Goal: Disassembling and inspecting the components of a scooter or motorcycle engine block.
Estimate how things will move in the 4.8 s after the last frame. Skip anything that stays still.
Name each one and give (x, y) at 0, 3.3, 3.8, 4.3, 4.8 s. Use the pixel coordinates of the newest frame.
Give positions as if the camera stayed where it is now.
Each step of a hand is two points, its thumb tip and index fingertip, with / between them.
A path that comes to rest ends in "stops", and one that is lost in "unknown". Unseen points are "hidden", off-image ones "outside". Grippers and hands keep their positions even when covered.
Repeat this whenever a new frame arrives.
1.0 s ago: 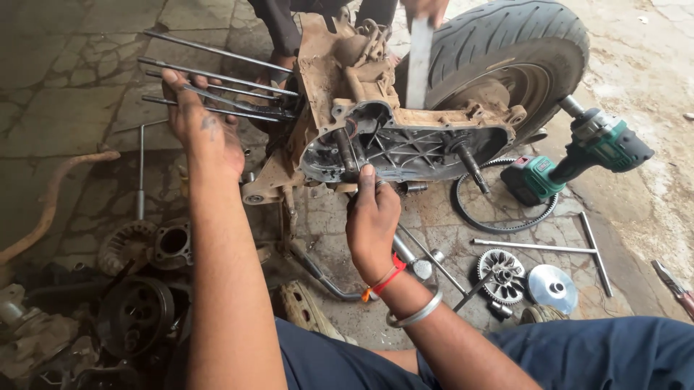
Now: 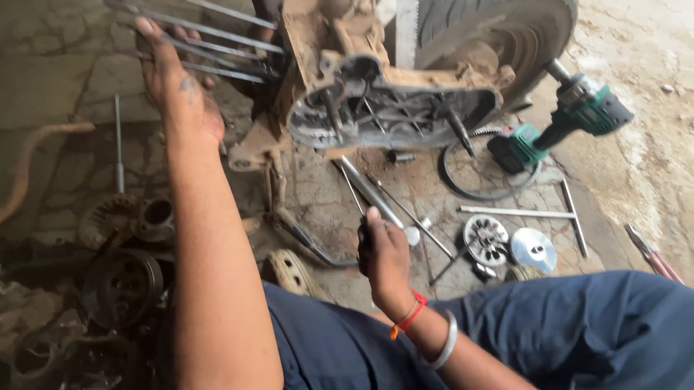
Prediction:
small green-handled screwdriver: (359, 208) hidden (373, 248) stops
large green-handled screwdriver: hidden outside outside (197, 310) outside
left hand: (139, 23)/(164, 19) outside outside (214, 315)/(217, 320) outside

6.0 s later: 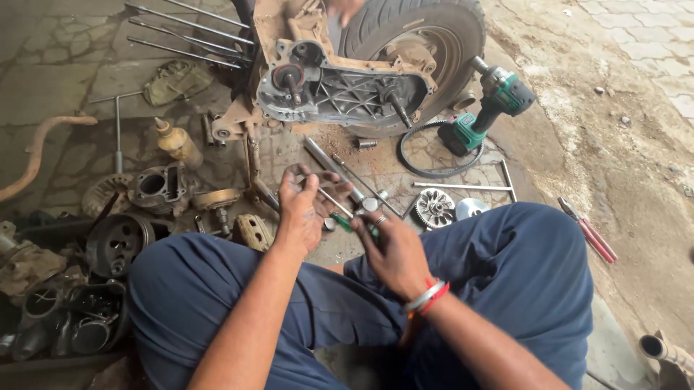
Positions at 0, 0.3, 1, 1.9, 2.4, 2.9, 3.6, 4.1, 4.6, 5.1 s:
large green-handled screwdriver: (351, 214) (358, 219) (351, 223) (326, 108) (313, 95) (307, 86) (309, 92) (310, 115) (316, 123) (323, 129)
left hand: (315, 174)/(309, 171) (302, 173)/(295, 172) (330, 178)/(329, 174) (315, 93)/(319, 89) (308, 90)/(317, 85) (133, 8)/(119, 43) outside (164, 1)/(155, 15) stops
right hand: (356, 226)/(360, 222) (368, 222)/(370, 220) (357, 221)/(355, 223) (330, 126)/(325, 108) (316, 103)/(320, 112) (310, 98)/(322, 106) (313, 118)/(317, 117) (302, 115)/(312, 121) (312, 122)/(318, 125) (321, 137)/(327, 140)

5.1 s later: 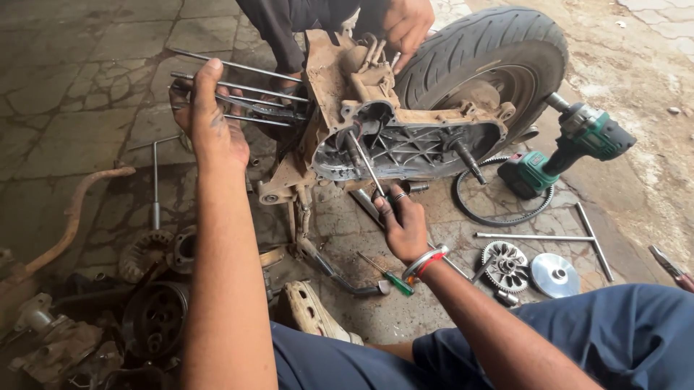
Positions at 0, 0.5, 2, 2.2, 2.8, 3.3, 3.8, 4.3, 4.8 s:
large green-handled screwdriver: (380, 190) (369, 199) (443, 222) (438, 225) (423, 235) (392, 255) (391, 272) (393, 289) (393, 289)
round dark oil seal: (347, 139) (347, 139) (366, 153) (362, 157) (216, 204) outside hidden hidden hidden
left hand: (213, 67)/(199, 77) (215, 68)/(198, 80) (363, 169)/(346, 135) (361, 170)/(346, 137) (260, 205)/(206, 189) outside (76, 262)/(60, 264) (288, 151)/(281, 138) (283, 134)/(277, 129)
right hand: (377, 199)/(383, 201) (367, 215)/(369, 210) (433, 230)/(431, 233) (429, 231)/(426, 234) (416, 240)/(415, 240) (389, 258)/(390, 257) (394, 280)/(390, 272) (391, 270)/(396, 254) (389, 232)/(390, 219)

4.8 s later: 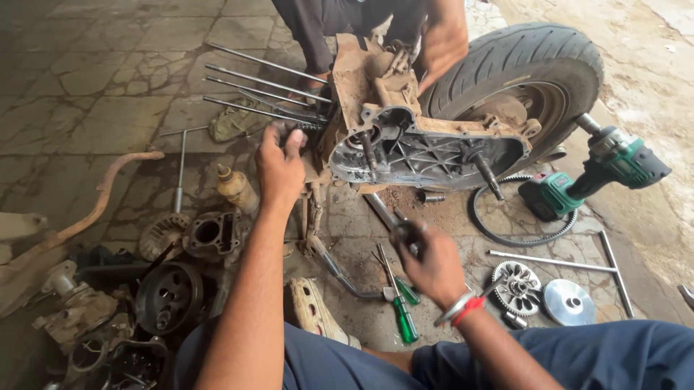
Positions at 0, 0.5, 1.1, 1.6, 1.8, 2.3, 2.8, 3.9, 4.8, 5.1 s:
small green-handled screwdriver: (399, 283) (399, 283) (399, 283) (399, 283) (399, 283) (399, 283) (399, 283) (399, 283) (393, 271) (404, 204)
left hand: (299, 134)/(294, 129) (299, 132)/(297, 123) (311, 129)/(306, 121) (315, 127)/(314, 123) (313, 130)/(311, 128) (318, 137)/(315, 127) (315, 129)/(309, 124) (308, 137)/(303, 129) (306, 139)/(303, 130) (305, 131)/(293, 126)
right hand: (395, 242)/(398, 229) (356, 155)/(373, 142) (341, 160)/(364, 135) (339, 160)/(358, 138) (344, 158)/(368, 130) (339, 160)/(370, 137) (343, 171)/(367, 136) (421, 251)/(421, 247) (393, 270)/(406, 261) (403, 208)/(409, 209)

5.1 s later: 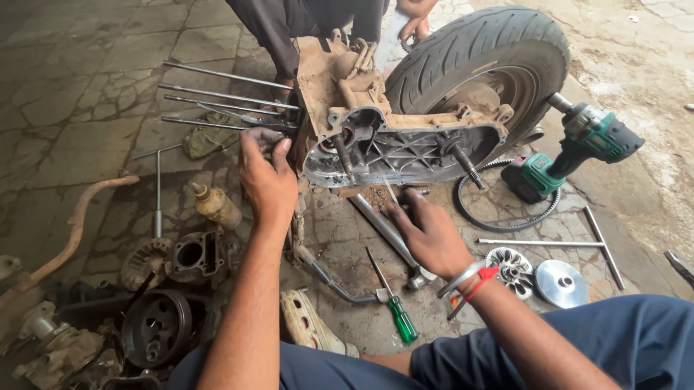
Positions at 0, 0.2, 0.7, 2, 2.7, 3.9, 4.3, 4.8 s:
small green-handled screwdriver: (396, 203) (369, 172) (360, 170) (359, 181) (358, 165) (364, 154) (361, 150) (358, 146)
left hand: (285, 140)/(272, 135) (286, 136)/(268, 136) (285, 135)/(264, 137) (288, 134)/(266, 136) (292, 137)/(272, 135) (286, 141)/(272, 134) (290, 144)/(280, 132) (344, 156)/(336, 167)
right hand: (395, 208)/(401, 207) (366, 175)/(373, 181) (358, 168)/(358, 185) (370, 172)/(356, 180) (364, 168)/(357, 181) (357, 151)/(371, 164) (360, 152)/(367, 169) (363, 153)/(368, 171)

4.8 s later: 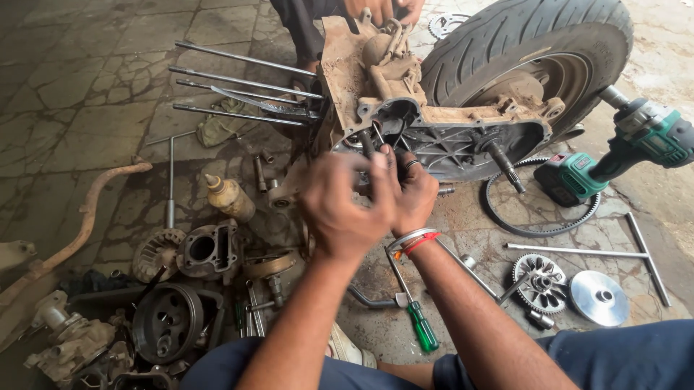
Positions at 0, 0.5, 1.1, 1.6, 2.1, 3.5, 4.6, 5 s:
left hand: (370, 156)/(360, 167) (393, 157)/(361, 137) (399, 158)/(350, 138) (398, 159)/(358, 138) (397, 163)/(354, 138) (403, 170)/(349, 134) (400, 170)/(353, 136) (398, 168)/(355, 136)
right hand: (387, 150)/(391, 170) (384, 152)/(399, 174) (385, 152)/(397, 171) (382, 154)/(399, 172) (381, 160)/(389, 171) (396, 167)/(375, 156) (390, 161)/(383, 177) (385, 159)/(376, 175)

